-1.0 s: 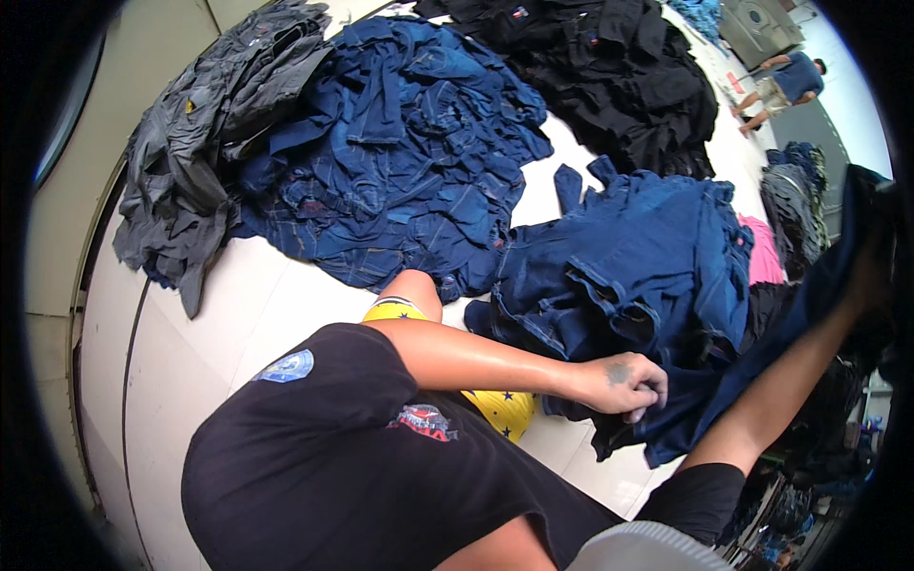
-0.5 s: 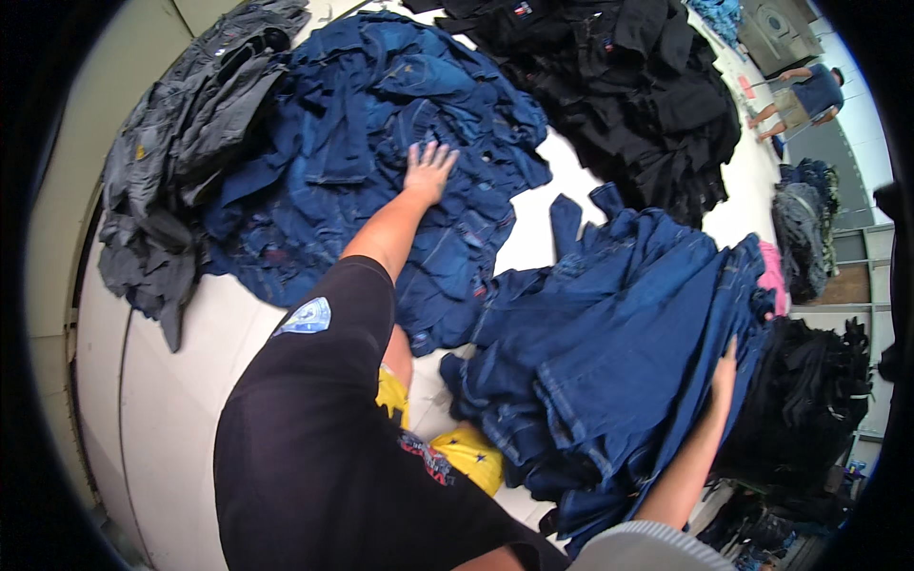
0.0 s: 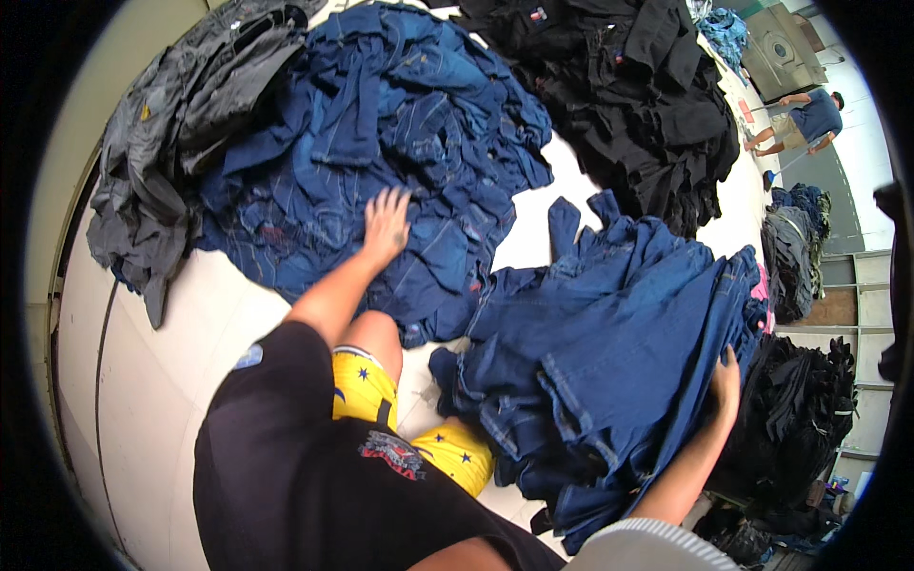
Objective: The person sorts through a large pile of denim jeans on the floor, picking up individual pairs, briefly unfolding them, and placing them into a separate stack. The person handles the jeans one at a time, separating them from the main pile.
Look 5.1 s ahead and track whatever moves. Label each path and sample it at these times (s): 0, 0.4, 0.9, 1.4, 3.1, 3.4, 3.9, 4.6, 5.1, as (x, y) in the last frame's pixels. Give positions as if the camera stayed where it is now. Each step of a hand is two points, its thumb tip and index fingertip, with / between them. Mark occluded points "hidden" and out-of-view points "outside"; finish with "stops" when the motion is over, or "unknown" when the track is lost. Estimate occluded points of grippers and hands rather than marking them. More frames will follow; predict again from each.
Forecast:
blue denim jeans: (417, 143) (405, 143) (398, 535) outside (659, 434) (637, 403) stops
blue denim jeans: hidden hidden hidden hidden (413, 279) (413, 279) (454, 292) (479, 455) (503, 416)
left hand: (405, 220)/(410, 193) (421, 180)/(420, 177) (672, 329)/(657, 144) unknown
right hand: (714, 352)/(731, 345) (676, 530)/(700, 478) (545, 451)/(672, 379) outside/(728, 516) (766, 331)/(776, 304) (705, 455)/(716, 431) (441, 487)/(488, 456) (555, 482)/(566, 419) (533, 529)/(521, 478)

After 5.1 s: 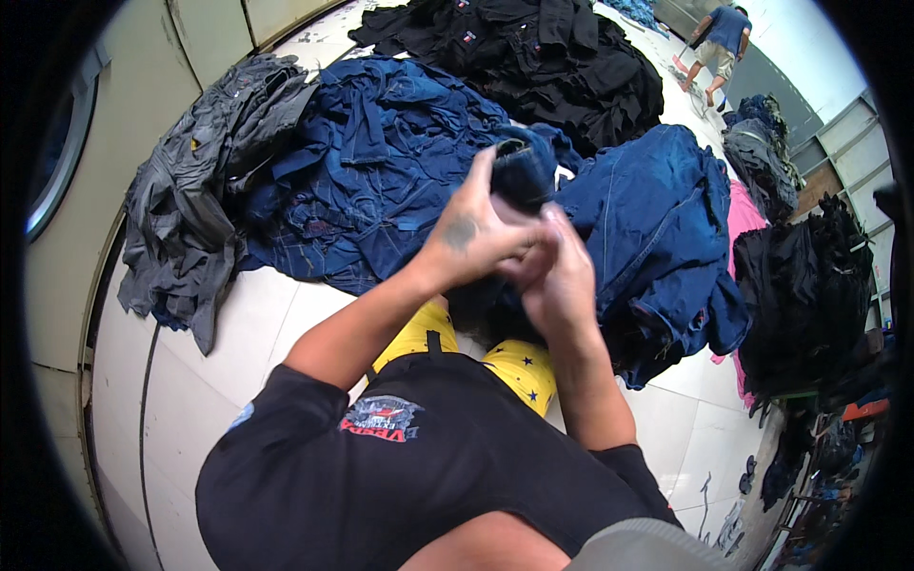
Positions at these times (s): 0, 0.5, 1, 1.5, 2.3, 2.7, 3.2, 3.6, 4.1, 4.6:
blue denim jeans: (523, 178) (520, 118) (721, 152) (669, 232) (640, 230) (630, 239) (630, 239) (630, 239) (630, 246) (608, 274)
stack of blue jeans: (643, 257) (643, 257) (643, 257) (643, 257) (643, 257) (643, 257) (643, 257) (643, 257) (652, 207) (627, 235)
left hand: (540, 190)/(518, 159) outside unknown
right hand: (568, 198)/(547, 188) (609, 207)/(640, 147) unknown

